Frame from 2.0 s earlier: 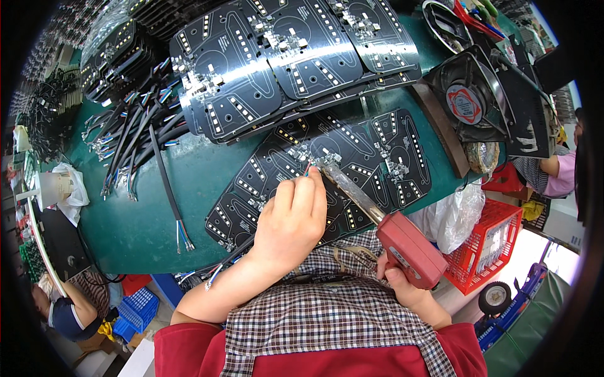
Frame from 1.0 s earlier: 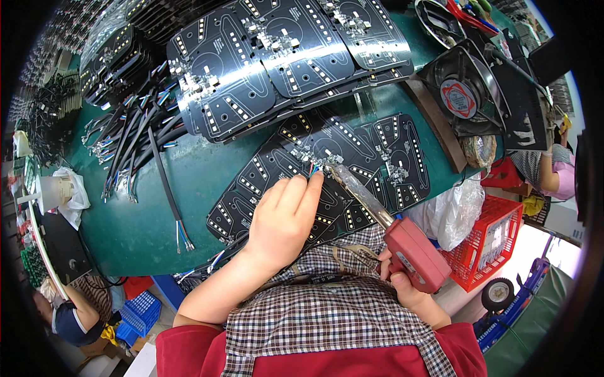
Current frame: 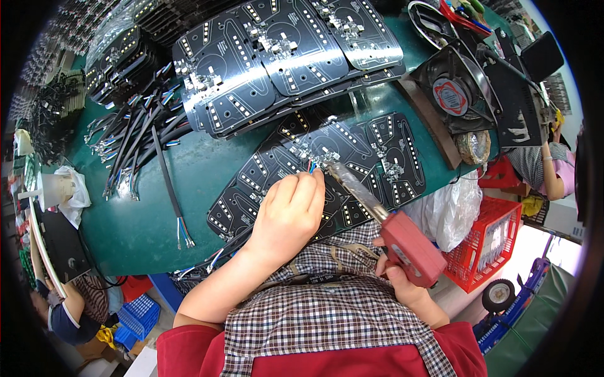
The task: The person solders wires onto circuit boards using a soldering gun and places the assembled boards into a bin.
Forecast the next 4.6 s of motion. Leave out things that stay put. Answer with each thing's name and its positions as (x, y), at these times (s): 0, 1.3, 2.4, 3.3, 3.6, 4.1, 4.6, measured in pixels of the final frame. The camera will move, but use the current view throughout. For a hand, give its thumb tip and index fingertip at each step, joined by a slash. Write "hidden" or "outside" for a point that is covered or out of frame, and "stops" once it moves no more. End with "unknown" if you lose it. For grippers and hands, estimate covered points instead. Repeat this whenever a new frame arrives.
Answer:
red soldering gun: (403, 239) (481, 243) (471, 219) (483, 222) (479, 218) (462, 244) (414, 265)
black three-board circuit panel: (278, 172) (138, 313) hidden hidden hidden hidden hidden
black three-board circuit panel: (379, 173) (379, 173) (348, 176) (355, 156) stops
short black cable with colored leads: (169, 186) (169, 186) (169, 186) (169, 186) (193, 217) (200, 230) (242, 244)
left hand: (309, 200)/(318, 170) (142, 333)/(133, 324) (328, 239)/(351, 201) (251, 174)/(223, 150) (192, 223)/(188, 208) (243, 201)/(233, 186) (285, 227)/(292, 213)
right hand: (377, 271)/(385, 236) (476, 250)/(486, 208) (473, 235)/(459, 222) (478, 237)/(475, 214) (473, 233)/(469, 208) (452, 267)/(450, 229) (399, 299)/(397, 252)

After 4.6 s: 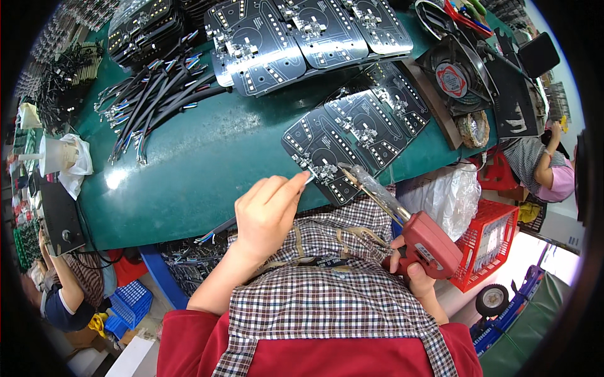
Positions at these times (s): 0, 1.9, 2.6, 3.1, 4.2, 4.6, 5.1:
red soldering gun: (423, 238) (398, 233) (403, 235) (397, 239) (409, 260) (400, 260) (396, 258)
short black cable with colored leads: (253, 209) hidden (250, 205) (251, 211) (304, 206) stops
right hand: (410, 270)/(405, 227) (383, 262)/(381, 240) (384, 265)/(386, 226) (380, 266)/(381, 250) (390, 287)/(400, 239) (377, 287)/(389, 242) (378, 281)/(378, 255)

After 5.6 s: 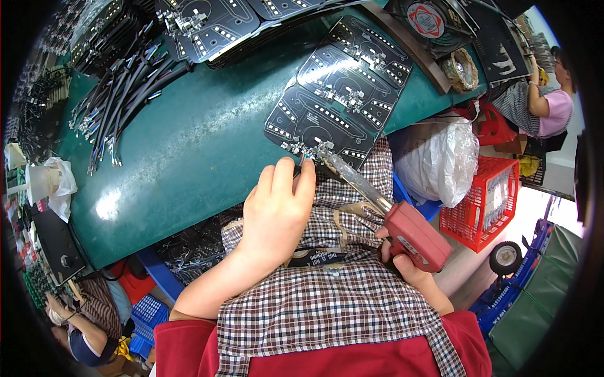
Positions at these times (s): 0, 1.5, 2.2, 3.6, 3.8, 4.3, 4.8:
red soldering gun: (408, 228) (435, 193) (416, 173) (437, 195) (446, 204) (457, 166) (455, 125)
short black cable with colored leads: (296, 177) (275, 215) stops
short black cable with colored leads: hidden hidden (108, 87) (187, 167) (194, 165) (213, 177) (212, 186)
left hand: (290, 189)/(304, 161) (143, 118)/(127, 100) (112, 82)/(109, 71) (218, 92)/(218, 96) (224, 89)/(222, 91) (261, 112)/(256, 118) (254, 115)/(258, 123)
right hand: (387, 259)/(382, 228) (427, 222)/(417, 191) (401, 197)/(403, 170) (418, 217)/(421, 190) (431, 225)/(436, 195) (454, 182)/(445, 157) (460, 138)/(427, 132)

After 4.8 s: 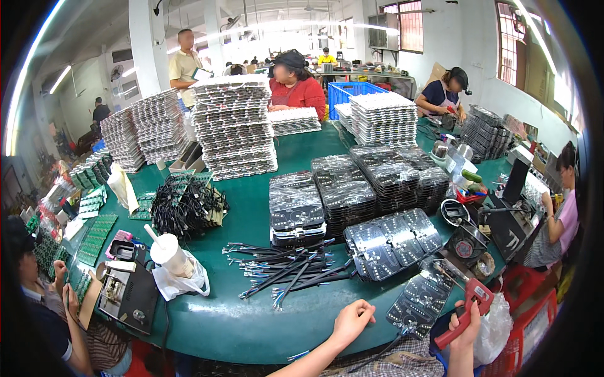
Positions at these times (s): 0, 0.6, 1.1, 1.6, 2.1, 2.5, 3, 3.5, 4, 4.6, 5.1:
red soldering gun: (475, 296) (476, 289) (463, 288) (467, 286) (475, 281) (476, 280) (476, 279) (479, 287) stops
short black cable with colored leads: (327, 343) (341, 340) (340, 336) (333, 341) (365, 315) (359, 313) (360, 308) (367, 306) (363, 302) (369, 308) (369, 308)
left hand: (372, 307)/(370, 312) (353, 309)/(351, 310) (352, 311)/(345, 311) (341, 307)/(338, 312) (387, 306)/(385, 301) (393, 308)/(389, 305) (395, 306)/(391, 302) (395, 310)/(391, 307) (400, 313)/(397, 308) (402, 349)/(414, 323) (399, 343)/(411, 329)
right hand: (478, 301)/(461, 305) (480, 297)/(468, 293) (466, 298)/(449, 290) (470, 295)/(457, 288) (479, 288)/(467, 277) (481, 288)/(469, 278) (482, 286)/(471, 278) (484, 292)/(475, 281) stops

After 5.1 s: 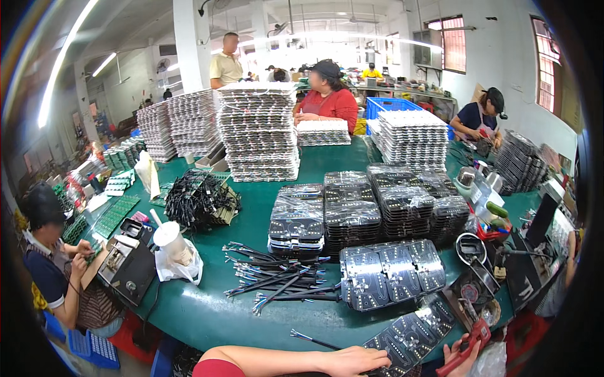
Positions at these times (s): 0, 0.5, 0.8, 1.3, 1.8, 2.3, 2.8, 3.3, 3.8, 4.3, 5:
red soldering gun: (478, 335) (478, 331) (478, 331) (479, 333) (480, 331) (479, 331) (479, 331) (478, 330) (479, 338) (478, 330) outside
short black cable with colored leads: (328, 346) (328, 346) (328, 346) (328, 346) (328, 346) (328, 346) (328, 346) (328, 346) (332, 337) (348, 327) (384, 338)
left hand: outside/(386, 367) (361, 372)/(389, 358) (362, 372)/(393, 356) (361, 373)/(395, 355) (369, 370)/(397, 350) (361, 373)/(392, 354) (380, 356)/(373, 354) (383, 351)/(373, 350) (378, 354)/(371, 350) (356, 336)/(363, 325) (377, 358)/(393, 344)

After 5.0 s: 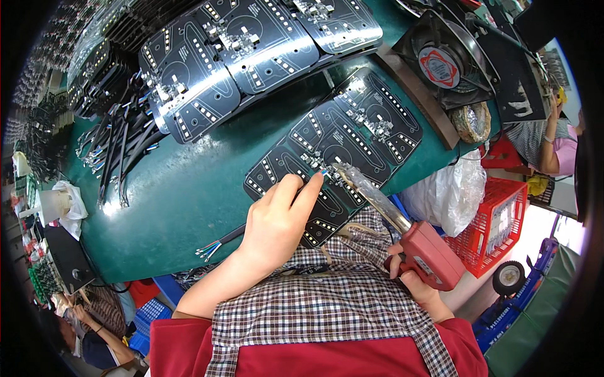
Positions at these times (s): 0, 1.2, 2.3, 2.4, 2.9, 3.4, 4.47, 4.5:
red soldering gun: (422, 247) (412, 246) (406, 248) (407, 248) (408, 250) (400, 253) (426, 261) (427, 262)
short black cable with colored leads: (257, 221) (255, 225) (257, 231) (255, 235) (257, 230) (257, 228) (259, 237) (254, 238)
left hand: (302, 203)/(317, 175) (306, 205)/(319, 173) (308, 204)/(320, 176) (311, 204)/(320, 177) (309, 206)/(324, 177) (309, 202)/(320, 176) (320, 189)/(325, 177) (315, 185)/(319, 173)
right hand: (393, 277)/(404, 226) (387, 275)/(396, 234) (384, 274)/(385, 258) (384, 276)/(387, 247) (380, 278)/(397, 229) (370, 281)/(386, 246) (402, 286)/(411, 244) (402, 286)/(410, 246)

